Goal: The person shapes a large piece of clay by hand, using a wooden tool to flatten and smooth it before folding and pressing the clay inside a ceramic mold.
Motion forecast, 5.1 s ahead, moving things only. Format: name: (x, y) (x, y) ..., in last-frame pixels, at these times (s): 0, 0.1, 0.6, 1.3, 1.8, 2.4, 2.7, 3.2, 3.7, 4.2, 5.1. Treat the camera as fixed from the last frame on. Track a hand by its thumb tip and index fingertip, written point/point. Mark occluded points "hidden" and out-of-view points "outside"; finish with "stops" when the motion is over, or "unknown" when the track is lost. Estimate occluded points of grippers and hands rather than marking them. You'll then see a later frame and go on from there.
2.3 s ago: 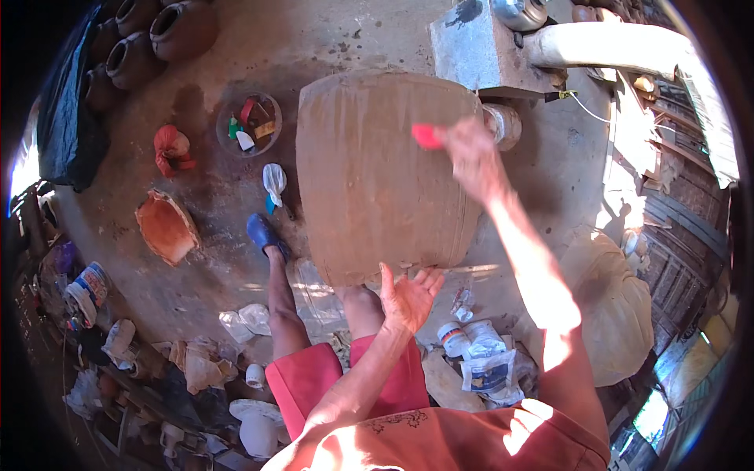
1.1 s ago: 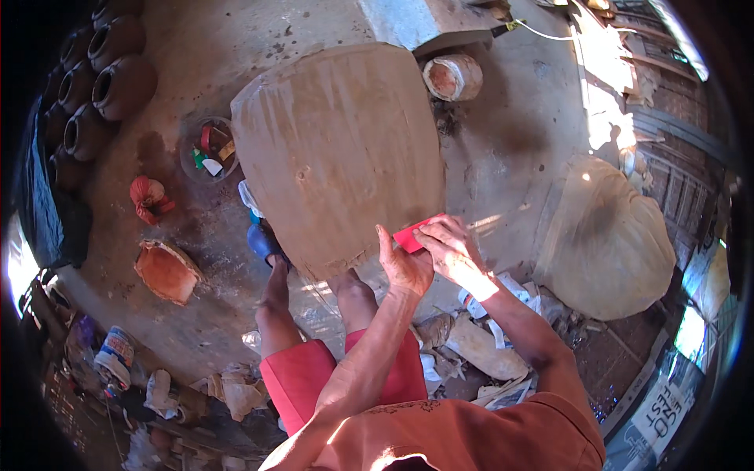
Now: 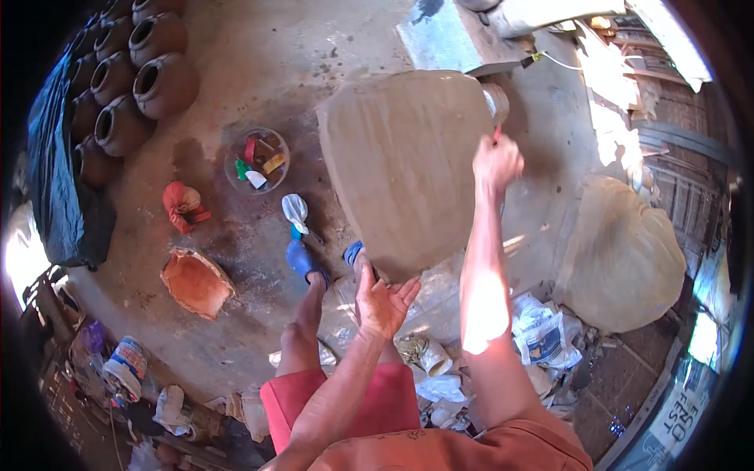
red plastic scraper: (496, 137) (459, 77) (398, 281) hidden hidden hidden hidden (264, 232) stops
long dark wooden cutting tool: hidden hidden hidden (466, 149) (480, 172) (523, 187) (516, 163) (529, 70) (417, 110) (364, 93) (394, 111)
left hand: (360, 265)/(396, 261) (364, 264)/(403, 261) (344, 272)/(400, 256) (250, 316)/(253, 315) (381, 194)/(315, 168) (522, 113)/(516, 117) (530, 135)/(529, 143) (565, 210)/(542, 184) (289, 158)/(292, 115) (255, 156)/(248, 127) (285, 154)/(286, 126)
right hand: (487, 144)/(490, 147) (453, 81)/(456, 82) (413, 292)/(396, 282) (451, 249)/(448, 257) (469, 196)/(466, 202) (497, 300)/(505, 285) (513, 278)/(522, 259) (545, 213)/(543, 199) (523, 117)/(527, 101) (487, 85)/(464, 65) (512, 106)/(492, 90)

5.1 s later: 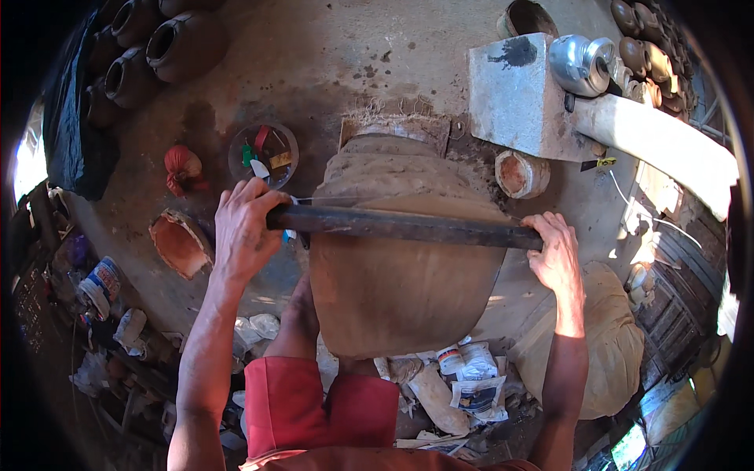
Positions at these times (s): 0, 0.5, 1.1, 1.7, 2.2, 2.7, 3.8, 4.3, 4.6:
long dark wooden cutting tool: (403, 226) (401, 236) (395, 321) (392, 364) (393, 372) (413, 393) (507, 284) stops
large clay slab: (403, 277) (403, 277) (403, 277) (403, 277) (403, 277) (403, 277) (403, 277) (417, 275) (427, 290)
left hand: (272, 234)/(280, 201) (271, 238)/(280, 212) (287, 306)/(297, 293) (302, 345)/(310, 335) (303, 360)/(313, 345) (363, 397)/(379, 382) (365, 350)/(375, 332) (367, 367)/(387, 337) (358, 362)/(395, 342)
right hand: (536, 253)/(528, 225) (530, 248)/(530, 226) (503, 316)/(502, 303) (469, 359)/(472, 344) (460, 366)/(463, 354) (470, 391)/(476, 385) (433, 347)/(424, 326) (401, 350)/(402, 349) (418, 378)/(402, 361)

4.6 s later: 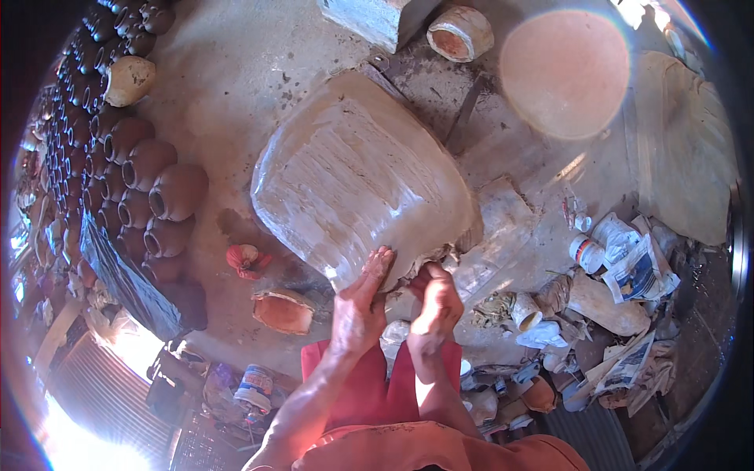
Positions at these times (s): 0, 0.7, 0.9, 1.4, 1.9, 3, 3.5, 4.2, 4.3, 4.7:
large clay slab: (359, 183) (374, 186) (380, 222) (445, 390) (320, 337) (290, 293) (288, 293) (289, 288) (288, 288) (300, 286)
orange ceramic mold: (283, 312) (283, 312) (283, 312) (283, 312) (283, 312) (283, 312) (283, 312) (283, 312) (258, 316) (267, 303)
left hand: (376, 293)/(388, 252) (402, 270)/(406, 192) (438, 319)/(427, 229) (441, 410)/(451, 369) (312, 371)/(298, 339) (276, 330)/(274, 318) (282, 321)/(264, 314) (272, 327)/(265, 320) (273, 329)/(268, 317) (282, 328)/(279, 312)
right hand: (438, 276)/(427, 270) (435, 311)/(415, 282) (447, 341)/(431, 309) (446, 380)/(440, 346) (311, 363)/(312, 338) (282, 293)/(278, 286) (281, 305)/(270, 301) (278, 290)/(277, 272) (283, 282)/(275, 270) (309, 275)/(307, 255)

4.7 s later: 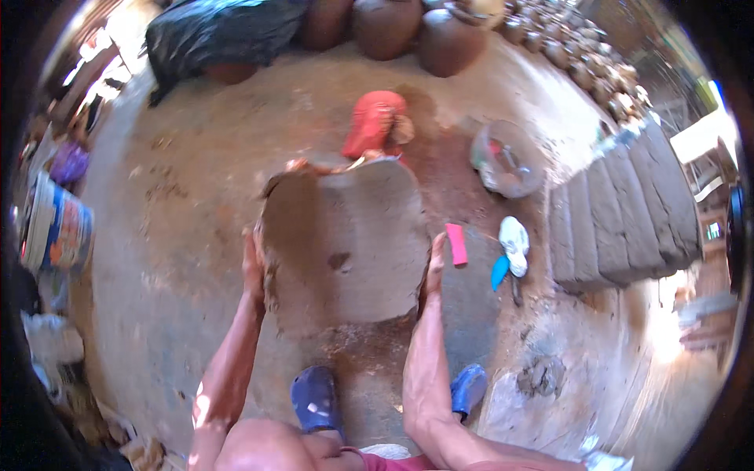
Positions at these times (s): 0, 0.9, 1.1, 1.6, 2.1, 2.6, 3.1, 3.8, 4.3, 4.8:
large clay slab: (345, 247) (417, 307) (409, 305) (406, 324) (417, 335) (419, 321) (423, 318) stops
orange ceramic mold: (336, 167) (424, 245) (413, 245) (415, 257) (421, 258) (410, 246) (392, 242) (372, 245) (424, 232) (399, 238)
left hand: (243, 232)/(268, 222) (285, 284)/(272, 218) (272, 389)/(244, 281) (366, 314)/(343, 271) (340, 291)/(315, 248) (350, 295)/(350, 261) (351, 300)/(347, 266) (335, 277)/(330, 252) (331, 268)/(326, 244) (344, 271)/(335, 242)
right hand: (451, 237)/(448, 226) (514, 312)/(498, 290) (475, 299)/(496, 279) (463, 320)/(492, 290) (390, 360)/(419, 307) (375, 325)/(410, 274) (407, 295)/(436, 242) (390, 253)/(405, 206) (369, 273)/(398, 232) (358, 306)/(384, 264)

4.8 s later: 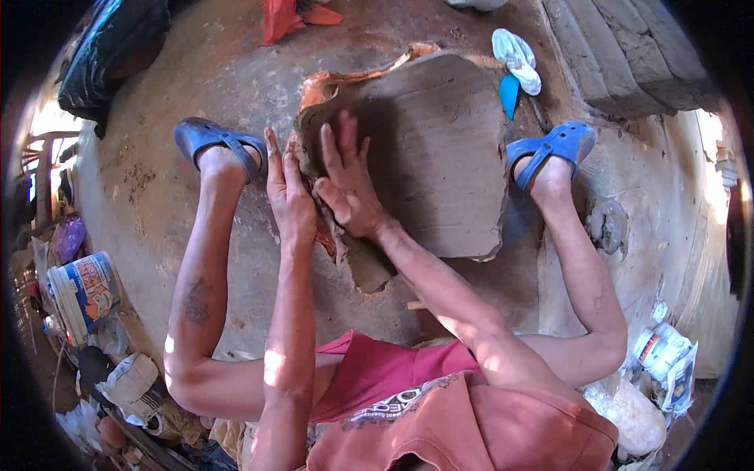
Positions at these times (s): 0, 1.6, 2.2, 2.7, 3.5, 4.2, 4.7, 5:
large clay slab: (404, 165) (398, 179) (406, 169) (405, 163) (403, 167) (343, 211) (398, 170) (354, 178)
orange ceramic mold: (330, 85) (303, 165) (309, 155) (301, 157) (304, 173) (272, 236) (340, 230) (327, 229)
left hand: (288, 152)/(271, 128) (461, 146)/(431, 107) (479, 115)/(426, 72) (451, 45)/(392, 5) (494, 149)/(458, 97) (456, 251)/(387, 157) (268, 152)/(280, 132) (267, 153)/(270, 130)
right hand: (311, 184)/(322, 121) (508, 172)/(513, 120) (545, 157)/(523, 121) (557, 128)/(520, 127) (547, 125)/(501, 100) (508, 89)/(484, 35) (354, 174)/(348, 128) (322, 165)/(324, 89)

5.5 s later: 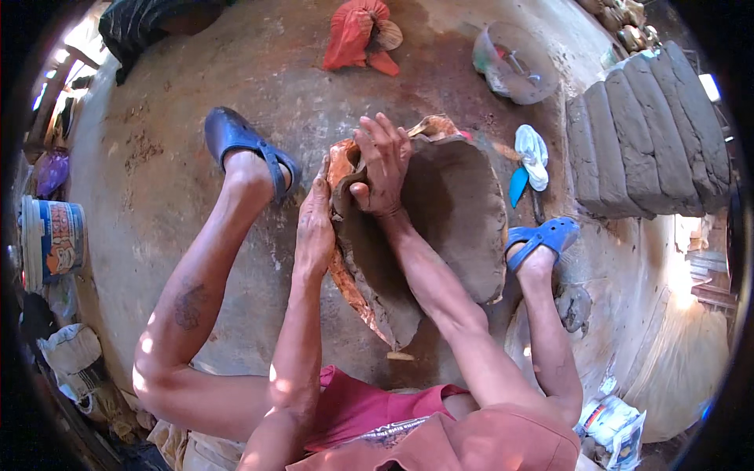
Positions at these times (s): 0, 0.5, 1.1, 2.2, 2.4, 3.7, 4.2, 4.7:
orange ceramic mold: (343, 271) (348, 273) (357, 270) (350, 247) (357, 241) (339, 248) (341, 249) (330, 235)
left hand: (319, 175)/(340, 170) (354, 175)/(314, 146) (367, 147)/(355, 130) (383, 135)/(367, 124) (385, 145)/(370, 131) (341, 153)/(338, 132) (332, 145)/(336, 136) (312, 161)/(335, 161)
right hand: (352, 184)/(358, 129) (419, 128)/(454, 95) (431, 137)/(456, 114) (404, 135)/(450, 102) (418, 142)/(457, 111) (564, 277)/(571, 280) (597, 270)/(590, 278) (591, 304)/(587, 306)

